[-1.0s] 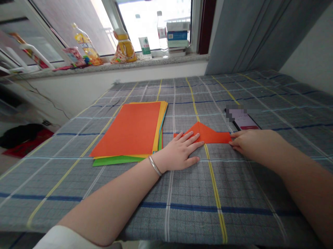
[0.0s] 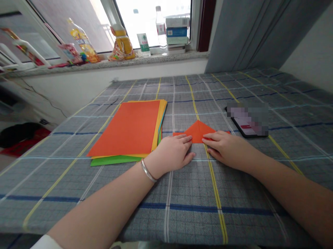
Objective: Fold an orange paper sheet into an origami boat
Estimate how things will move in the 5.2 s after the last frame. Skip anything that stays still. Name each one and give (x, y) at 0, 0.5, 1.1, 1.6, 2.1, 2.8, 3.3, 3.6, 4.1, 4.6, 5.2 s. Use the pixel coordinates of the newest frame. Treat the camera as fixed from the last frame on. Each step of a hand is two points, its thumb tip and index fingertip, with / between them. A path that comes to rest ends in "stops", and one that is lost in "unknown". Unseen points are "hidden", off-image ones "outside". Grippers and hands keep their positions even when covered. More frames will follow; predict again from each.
folded orange paper: (198, 132) (197, 133) (198, 131) (199, 130) (199, 131) (200, 128) (198, 135) (198, 131) (207, 123) (201, 129) (192, 125)
left hand: (195, 155)/(192, 144) (178, 146)/(174, 149) (195, 147)/(198, 142) (199, 143)/(195, 141) (195, 138)/(190, 139) (189, 132)/(186, 133) (196, 141)/(193, 142) (189, 139)/(186, 140) (175, 132)/(174, 133) (186, 136)/(193, 124) (195, 132)/(201, 131)
right hand: (208, 148)/(203, 144) (209, 148)/(202, 143) (203, 144)/(200, 144) (202, 141)/(205, 144) (212, 135)/(210, 136) (216, 131)/(212, 120) (206, 143)/(197, 141) (214, 138)/(205, 137) (228, 128)/(221, 126) (220, 134)/(211, 133) (206, 135)/(200, 121)

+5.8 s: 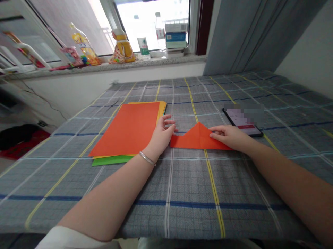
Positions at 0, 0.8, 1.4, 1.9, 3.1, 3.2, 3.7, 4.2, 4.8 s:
folded orange paper: (198, 138) (197, 140) (197, 141) (197, 140) (198, 139) (198, 139) (208, 131) (205, 136) (197, 136)
left hand: (175, 126)/(173, 118) (178, 143)/(176, 143) (181, 147)/(177, 141) (177, 147)/(175, 144) (191, 149)/(184, 137) (189, 150)/(183, 135) (184, 138)/(189, 137) (189, 151)/(189, 140) (183, 143)/(185, 140)
right hand: (210, 134)/(206, 133) (206, 146)/(208, 141) (207, 143)/(210, 143) (209, 143)/(212, 143) (213, 148)/(210, 137) (213, 147)/(210, 133) (222, 125)/(218, 127) (220, 130)/(214, 131) (200, 150)/(196, 146)

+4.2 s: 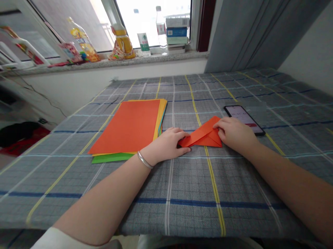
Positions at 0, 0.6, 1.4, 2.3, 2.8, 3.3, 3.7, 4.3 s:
folded orange paper: (206, 135) (198, 135) (203, 130) (205, 129) (204, 129) (204, 130) stops
left hand: (190, 149)/(190, 138) (184, 141)/(185, 138) (185, 149)/(189, 140) stops
right hand: (221, 129)/(215, 129) (200, 149)/(196, 144) (194, 150)/(195, 152) (197, 147)/(200, 150) (196, 148)/(190, 152) (199, 153)/(191, 154) (206, 152)/(199, 154) (205, 153)/(198, 153)

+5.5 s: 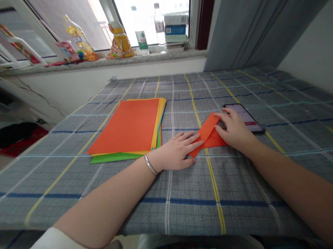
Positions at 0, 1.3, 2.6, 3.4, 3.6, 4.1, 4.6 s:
folded orange paper: (208, 135) (197, 129) (189, 129) stops
left hand: (194, 161)/(203, 143) (185, 139)/(196, 139) (201, 146)/(203, 137) (196, 147)/(198, 146) (196, 148)/(196, 147) (197, 151)/(201, 146) (196, 152)/(201, 145)
right hand: (216, 126)/(213, 116) (205, 134)/(201, 130) (206, 135)/(197, 130) (205, 142)/(211, 146) (205, 142)/(211, 144) (208, 141)/(212, 142) (209, 147)/(204, 150)

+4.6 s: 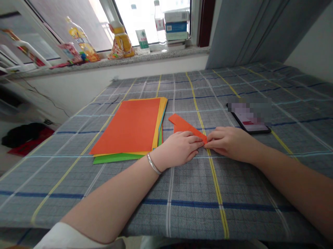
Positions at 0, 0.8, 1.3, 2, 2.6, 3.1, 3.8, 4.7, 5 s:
folded orange paper: (188, 128) (188, 127) (189, 128) (188, 127) (189, 128) (184, 122) (173, 122) (174, 123) (177, 118)
left hand: (198, 152)/(204, 145) (198, 153)/(202, 147) (196, 150)/(203, 147) (200, 151)/(208, 145) (198, 151)/(199, 148) (203, 144)/(210, 133) (205, 136)/(202, 135) (203, 138)/(203, 136) (207, 137)/(207, 131)
right hand: (211, 147)/(206, 150) (212, 146)/(208, 149) (220, 146)/(217, 150) (209, 142)/(207, 142) (211, 139)/(209, 139) (207, 141)/(214, 146) (208, 140)/(211, 141) (215, 137)/(215, 140) (207, 134)/(215, 144)

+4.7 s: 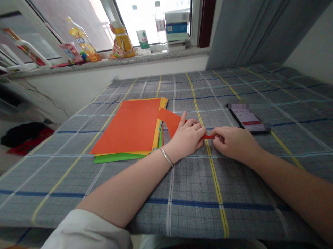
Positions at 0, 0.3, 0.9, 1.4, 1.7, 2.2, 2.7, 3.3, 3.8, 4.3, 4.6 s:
folded orange paper: (175, 123) (177, 118) (191, 118) (198, 122) (197, 120) (203, 122) (202, 120) (204, 128) (201, 140) (206, 139) (208, 138)
left hand: (203, 138)/(203, 136) (207, 137)/(207, 131) (209, 136)/(203, 137) (198, 130)/(194, 132) (201, 133)/(199, 133) (188, 131)/(192, 134) (186, 126)/(183, 109) (178, 128)/(181, 129) (191, 141)/(188, 136) (203, 150)/(205, 145) (205, 151)/(205, 147)
right hand: (215, 137)/(215, 140) (208, 135)/(216, 144) (206, 135)/(212, 144) (210, 132)/(216, 142) (207, 134)/(213, 144) (217, 122)/(225, 112) (219, 124)/(221, 117) (222, 127)/(221, 120) (216, 142)/(208, 130) (217, 135)/(212, 136) (220, 131)/(214, 130)

